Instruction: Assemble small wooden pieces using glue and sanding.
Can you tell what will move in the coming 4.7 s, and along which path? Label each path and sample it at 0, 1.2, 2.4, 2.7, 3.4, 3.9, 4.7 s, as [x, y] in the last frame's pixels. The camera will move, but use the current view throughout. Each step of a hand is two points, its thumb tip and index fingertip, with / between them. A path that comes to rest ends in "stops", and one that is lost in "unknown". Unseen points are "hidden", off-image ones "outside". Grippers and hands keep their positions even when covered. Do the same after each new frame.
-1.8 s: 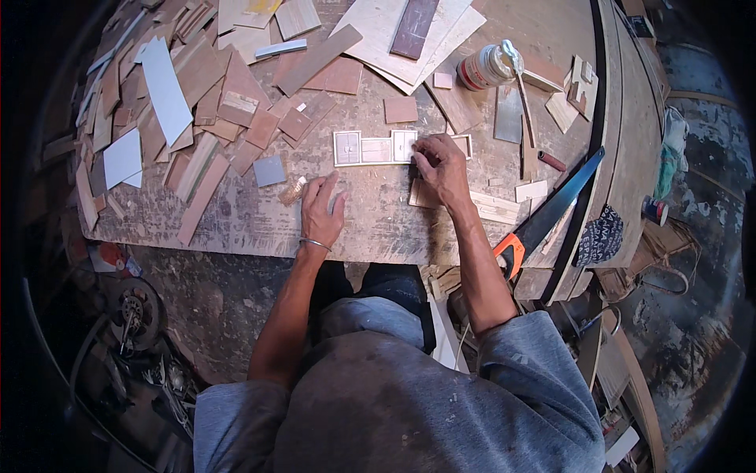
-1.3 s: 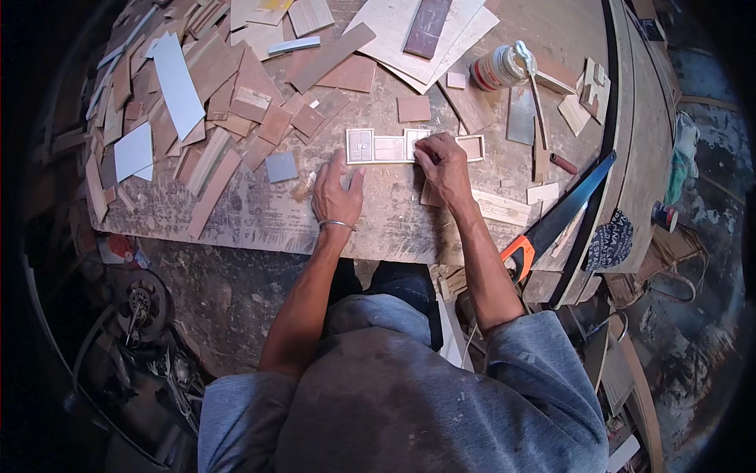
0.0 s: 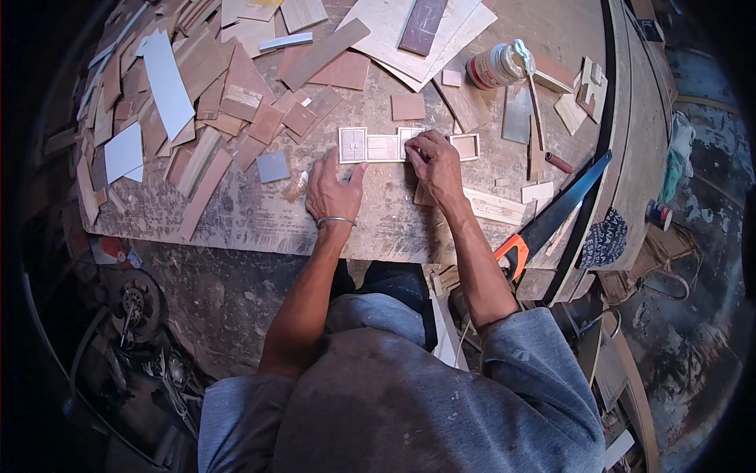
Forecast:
left hand: [362, 168]/[336, 149] [363, 168]/[338, 150] [361, 171]/[333, 151] [360, 172]/[334, 151] [365, 179]/[349, 154] [383, 170]/[379, 149] [383, 171]/[380, 150]

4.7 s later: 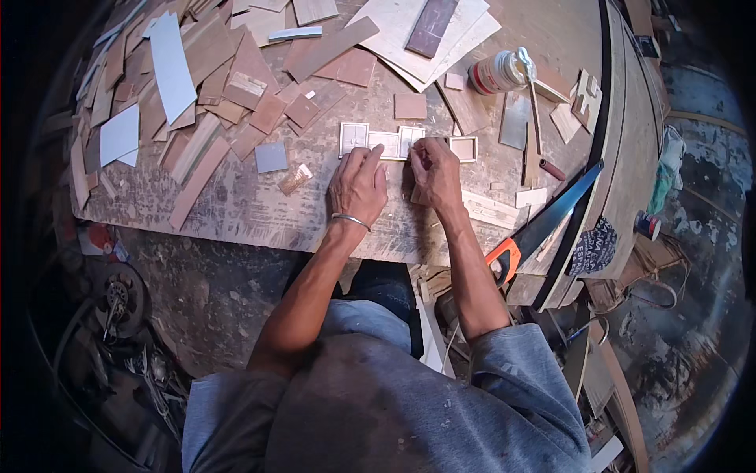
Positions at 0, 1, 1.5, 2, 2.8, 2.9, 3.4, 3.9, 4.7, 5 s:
left hand: [383, 168]/[381, 147] [403, 150]/[408, 133] [403, 149]/[410, 134] [403, 149]/[409, 134] [346, 199]/[347, 185] [335, 219]/[337, 206] [307, 228]/[307, 214] [274, 267]/[272, 272] [426, 236]/[443, 239] [418, 227]/[414, 217]
right hand: [416, 154]/[418, 149] [430, 195]/[431, 192] [431, 199]/[431, 197] [430, 199]/[431, 196] [409, 181]/[410, 174] [407, 178]/[409, 172] [409, 172]/[412, 163] [462, 276]/[461, 280] [458, 255]/[459, 240] [483, 289]/[483, 298]

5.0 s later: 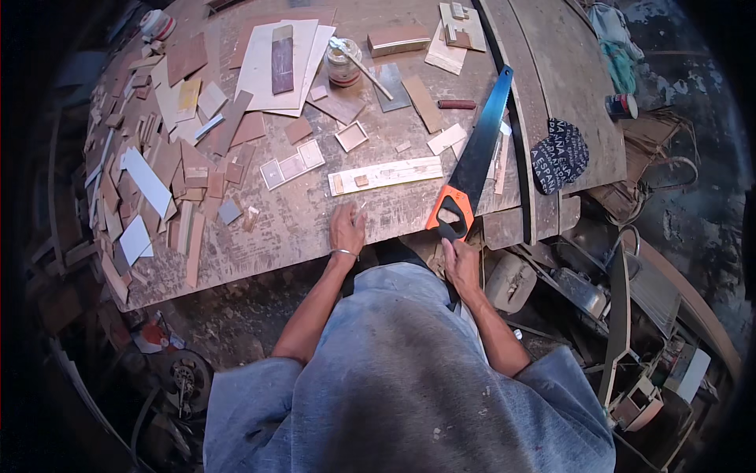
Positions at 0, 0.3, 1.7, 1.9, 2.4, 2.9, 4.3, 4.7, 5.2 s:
left hand: [364, 214]/[357, 207] [368, 208]/[366, 204] [256, 115]/[262, 118] [252, 101]/[254, 98] [283, 101]/[289, 82] [283, 104]/[289, 82] [280, 109]/[288, 90] [284, 108]/[289, 82] [283, 108]/[289, 81]
right hand: [442, 243]/[452, 253] [459, 255]/[464, 264] [303, 65]/[308, 61] [301, 80]/[303, 71] [301, 71]/[305, 62] [309, 60]/[312, 59] [296, 60]/[300, 56] [308, 64]/[313, 60] [303, 70]/[305, 60]

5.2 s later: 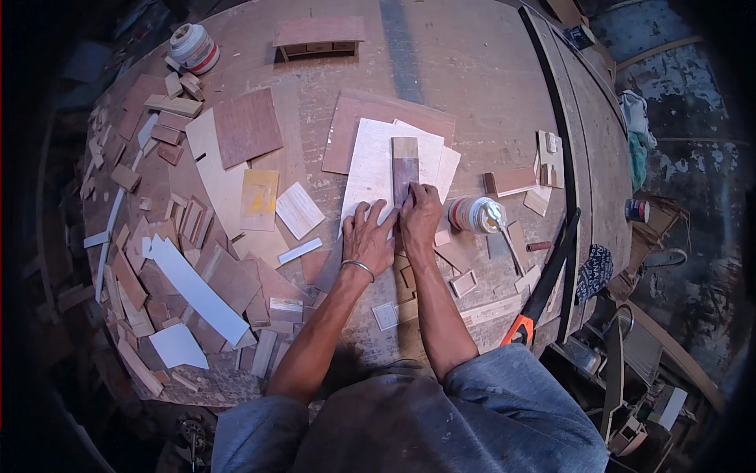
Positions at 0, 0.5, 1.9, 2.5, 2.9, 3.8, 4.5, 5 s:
tiny pale wooden piece: [416, 193] [417, 195] [476, 365] [489, 367] [503, 363] [493, 366] [486, 356] [482, 352]
left hand: [389, 243]/[396, 210] [390, 241]/[398, 208] [465, 368]/[472, 359] [485, 370]/[485, 362] [500, 365]/[499, 360] [492, 366]/[490, 362] [486, 360]/[485, 357] [479, 352]/[476, 353]
right hand: [412, 199]/[414, 185] [415, 197]/[418, 195] [482, 371]/[477, 360] [494, 372]/[493, 366] [507, 369]/[506, 363] [496, 368]/[498, 365] [490, 358]/[490, 359] [486, 358]/[488, 355]

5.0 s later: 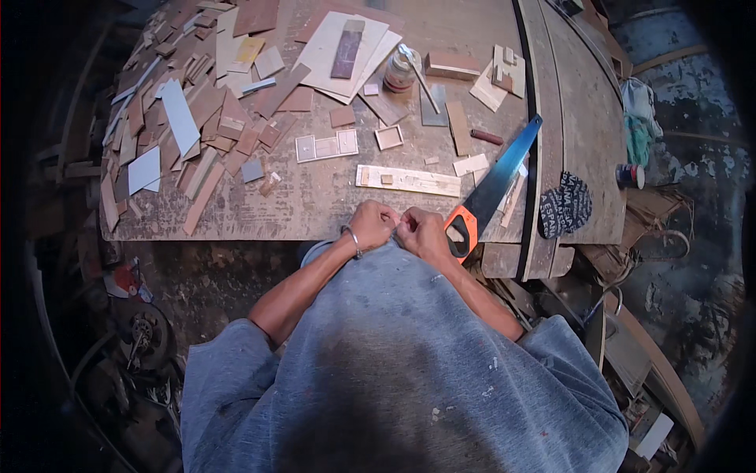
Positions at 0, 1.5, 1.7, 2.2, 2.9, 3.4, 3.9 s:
tiny pale wooden piece: [399, 220] [414, 173] [412, 175] [406, 187] [348, 138] [329, 79] hidden
left hand: [397, 220]/[395, 224] [406, 179]/[413, 166] [406, 180]/[412, 168] [399, 189]/[404, 181] [338, 140]/[351, 143] [324, 77]/[333, 84] [339, 76]/[340, 67]
right hand: [402, 225]/[405, 224] [420, 175]/[407, 184] [420, 177]/[408, 182] [412, 187]/[407, 180] [355, 135]/[351, 137] [329, 79]/[331, 81] [363, 59]/[366, 58]

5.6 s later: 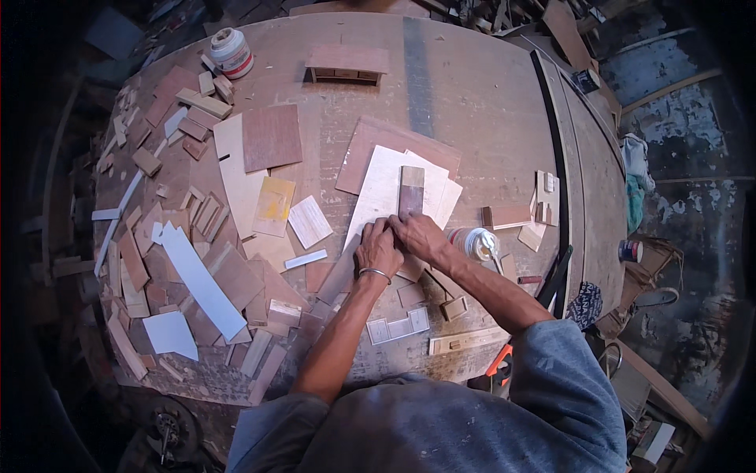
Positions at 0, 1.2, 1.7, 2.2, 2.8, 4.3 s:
tiny pale wooden piece: hidden [436, 257] [433, 259] [425, 258] [417, 220] hidden
left hand: [397, 245]/[394, 232] [426, 259]/[433, 253] [432, 264]/[421, 245] [422, 258]/[412, 246] [404, 243]/[394, 232] [407, 254]/[395, 233]
right hand: [402, 224]/[401, 215] [444, 256]/[443, 247] [443, 267]/[438, 260] [432, 262]/[429, 259] [418, 225]/[420, 221] [413, 226]/[414, 221]

